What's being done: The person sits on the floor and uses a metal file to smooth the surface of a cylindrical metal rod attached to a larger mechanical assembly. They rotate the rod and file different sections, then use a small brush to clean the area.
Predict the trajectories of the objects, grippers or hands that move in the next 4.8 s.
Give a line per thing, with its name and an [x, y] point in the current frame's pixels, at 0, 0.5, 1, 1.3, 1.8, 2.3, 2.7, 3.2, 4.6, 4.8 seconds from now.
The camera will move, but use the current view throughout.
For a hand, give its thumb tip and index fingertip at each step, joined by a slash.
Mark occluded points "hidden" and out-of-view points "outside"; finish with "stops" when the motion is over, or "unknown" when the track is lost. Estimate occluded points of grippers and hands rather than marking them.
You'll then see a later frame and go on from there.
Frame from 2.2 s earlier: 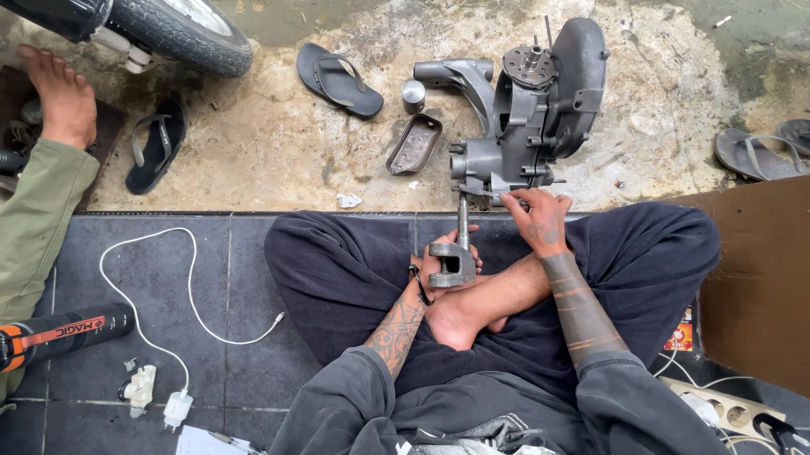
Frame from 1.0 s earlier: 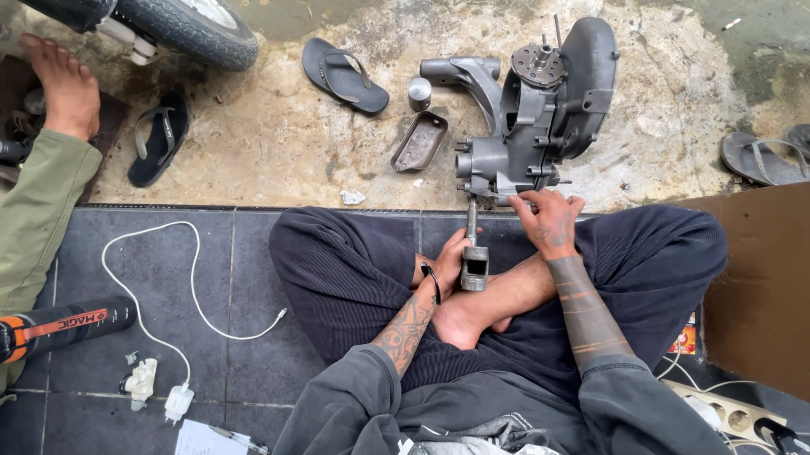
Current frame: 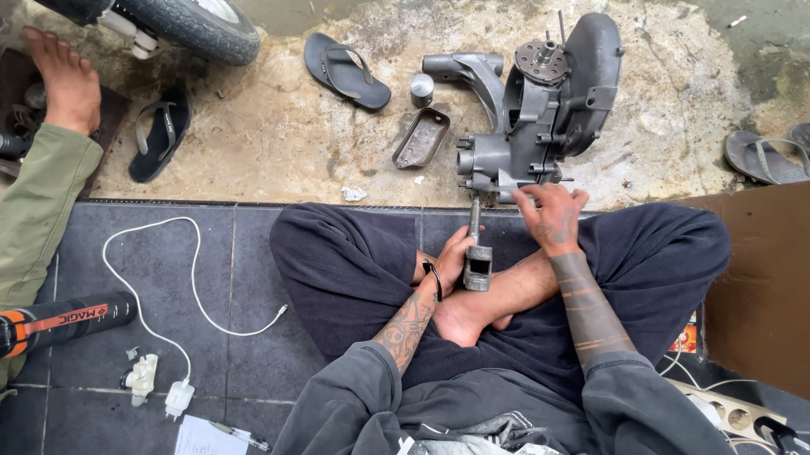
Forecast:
right hand: [513, 192]/[521, 194] [512, 193]/[520, 196] [509, 199]/[517, 200] [511, 195]/[519, 198] [515, 194]/[521, 199] [512, 199]/[520, 203] [520, 189]/[536, 197] [514, 194]/[535, 205] [502, 207]/[519, 209] [508, 200]/[527, 204]

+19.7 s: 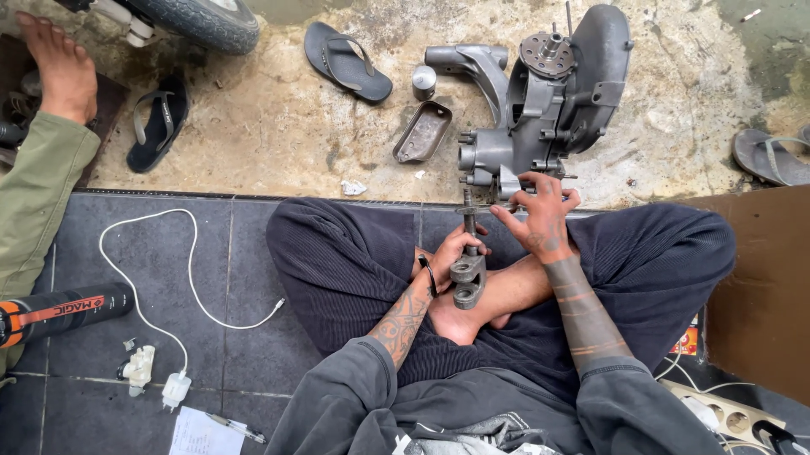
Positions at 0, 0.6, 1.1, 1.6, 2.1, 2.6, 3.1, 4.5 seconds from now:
metal file with blue handle: [502, 209] [515, 195] [516, 195] [517, 195] [517, 195] [517, 194] [518, 195] [502, 208]
right hand: [494, 206]/[515, 212] [506, 195]/[527, 203] [507, 195]/[527, 204] [506, 195]/[527, 203] [508, 193]/[528, 204] [510, 193]/[531, 205] [508, 193]/[530, 205] [495, 207]/[515, 213]

